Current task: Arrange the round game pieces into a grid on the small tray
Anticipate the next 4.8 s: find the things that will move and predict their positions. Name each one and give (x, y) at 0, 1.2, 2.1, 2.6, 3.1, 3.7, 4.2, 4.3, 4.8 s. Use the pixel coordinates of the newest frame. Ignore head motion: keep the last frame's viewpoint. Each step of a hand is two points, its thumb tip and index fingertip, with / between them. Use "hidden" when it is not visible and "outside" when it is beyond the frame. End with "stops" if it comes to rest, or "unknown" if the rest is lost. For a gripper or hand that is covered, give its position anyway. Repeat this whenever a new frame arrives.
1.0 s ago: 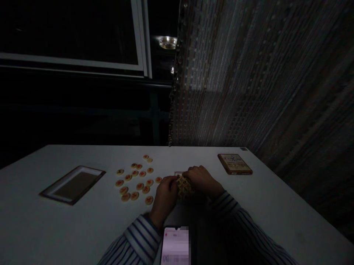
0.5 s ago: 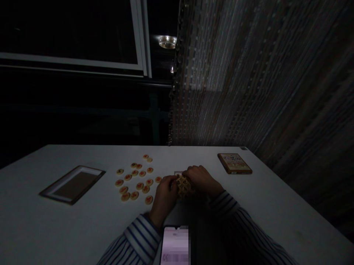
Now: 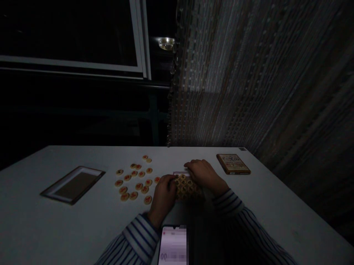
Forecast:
round wooden game piece with black character: (119, 172) (119, 172) (119, 172) (119, 171) (117, 170) (111, 171) (119, 172) (119, 172) (127, 175)
left hand: (173, 182)/(177, 177) (127, 173)/(128, 172) (107, 184)/(111, 178) (105, 184)/(113, 179) (104, 182)/(111, 175) (105, 172)/(114, 168) (112, 173)/(120, 169) (113, 172)/(120, 169) (120, 175)/(127, 171)
right hand: (190, 170)/(185, 167) (183, 167)/(178, 163) (125, 171)/(124, 169) (118, 172)/(120, 172) (115, 172)/(114, 169) (111, 175)/(105, 169) (118, 178)/(113, 172) (121, 178)/(115, 171) (143, 182)/(139, 172)

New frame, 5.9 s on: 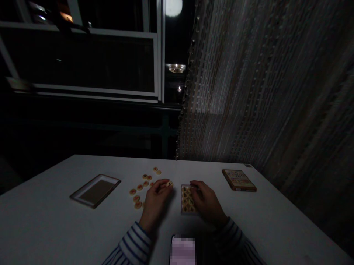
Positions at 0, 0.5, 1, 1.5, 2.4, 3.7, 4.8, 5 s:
round wooden game piece with black character: (169, 184) (178, 187) (186, 190) (187, 191) (201, 184) (197, 188) stops
left hand: (173, 185)/(170, 182) (182, 184)/(181, 183) (183, 190)/(185, 186) (185, 192)/(186, 188) (181, 193)/(182, 191) (182, 196)/(183, 192) stops
right hand: (194, 189)/(189, 183) (195, 191)/(191, 186) (190, 196)/(186, 189) (188, 198)/(185, 189) (201, 188)/(199, 181) (198, 190)/(199, 192) stops

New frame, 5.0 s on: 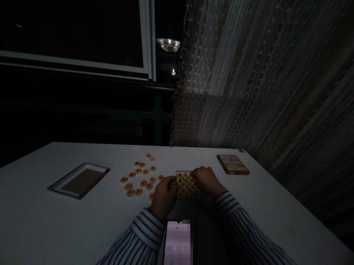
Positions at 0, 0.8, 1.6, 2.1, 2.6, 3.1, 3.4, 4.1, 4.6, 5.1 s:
left hand: (176, 182)/(178, 178) (176, 182)/(177, 178) (177, 186)/(179, 181) (178, 187)/(181, 182) (178, 187)/(180, 182) (175, 180)/(176, 180) (164, 167)/(164, 168) (133, 152)/(134, 150) (135, 162)/(139, 159) (136, 165)/(141, 161)
right hand: (194, 177)/(193, 179) (194, 177)/(193, 178) (202, 180)/(200, 182) (202, 180)/(200, 185) (202, 180)/(200, 182) (206, 174)/(203, 176) (206, 170)/(202, 171) (163, 149)/(161, 151) (151, 149)/(148, 150) (151, 154)/(148, 155)

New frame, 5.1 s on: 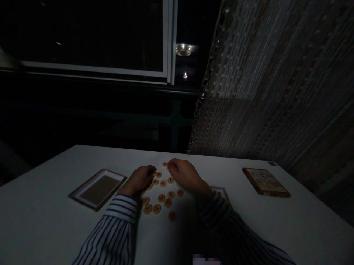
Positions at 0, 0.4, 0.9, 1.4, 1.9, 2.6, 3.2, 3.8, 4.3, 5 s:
round wooden game piece with black character: (154, 174) (154, 173) (154, 162) (161, 158) (174, 161) (196, 181) (209, 195) (211, 201) (218, 198) (218, 204)
left hand: (153, 174)/(157, 170) (154, 173)/(157, 167) (155, 164)/(156, 156) (163, 160)/(164, 154) (175, 165)/(177, 157) (196, 183)/(197, 175) (210, 197)/(209, 189) (214, 204)/(210, 196) (215, 202)/(214, 198) (215, 202)/(216, 194)
right hand: (171, 166)/(167, 166) (169, 168)/(166, 168) (170, 168)/(167, 167) (181, 170)/(177, 167) (199, 177)/(194, 173) (228, 188)/(219, 186) (231, 194)/(223, 192) (225, 200)/(218, 197) (223, 203)/(216, 200) (218, 210)/(212, 199)

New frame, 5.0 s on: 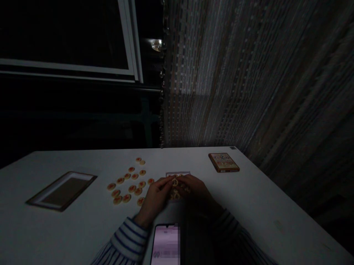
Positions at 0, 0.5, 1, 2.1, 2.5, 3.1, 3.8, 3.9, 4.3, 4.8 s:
round wooden game piece with black character: (175, 182) (182, 176) (188, 174) (188, 175) stops
left hand: (174, 181)/(177, 176) (170, 180)/(171, 177) (166, 183)/(169, 178) (166, 185)/(169, 179) stops
right hand: (177, 187)/(173, 180) (184, 181)/(182, 174) (190, 176)/(189, 172) (188, 176)/(188, 172) stops

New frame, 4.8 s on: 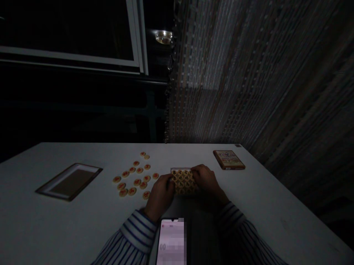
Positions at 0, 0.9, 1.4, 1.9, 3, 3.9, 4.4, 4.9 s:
left hand: (172, 182)/(174, 175) (172, 182)/(175, 176) (172, 182)/(175, 176) (171, 185)/(175, 179) (161, 178)/(161, 173) (147, 199)/(151, 190) stops
right hand: (195, 172)/(192, 170) (194, 171)/(193, 172) (195, 170)/(194, 171) (198, 176)/(195, 178) (200, 169)/(198, 171) (172, 189)/(171, 192) (173, 192)/(170, 192) (174, 192)/(171, 192)

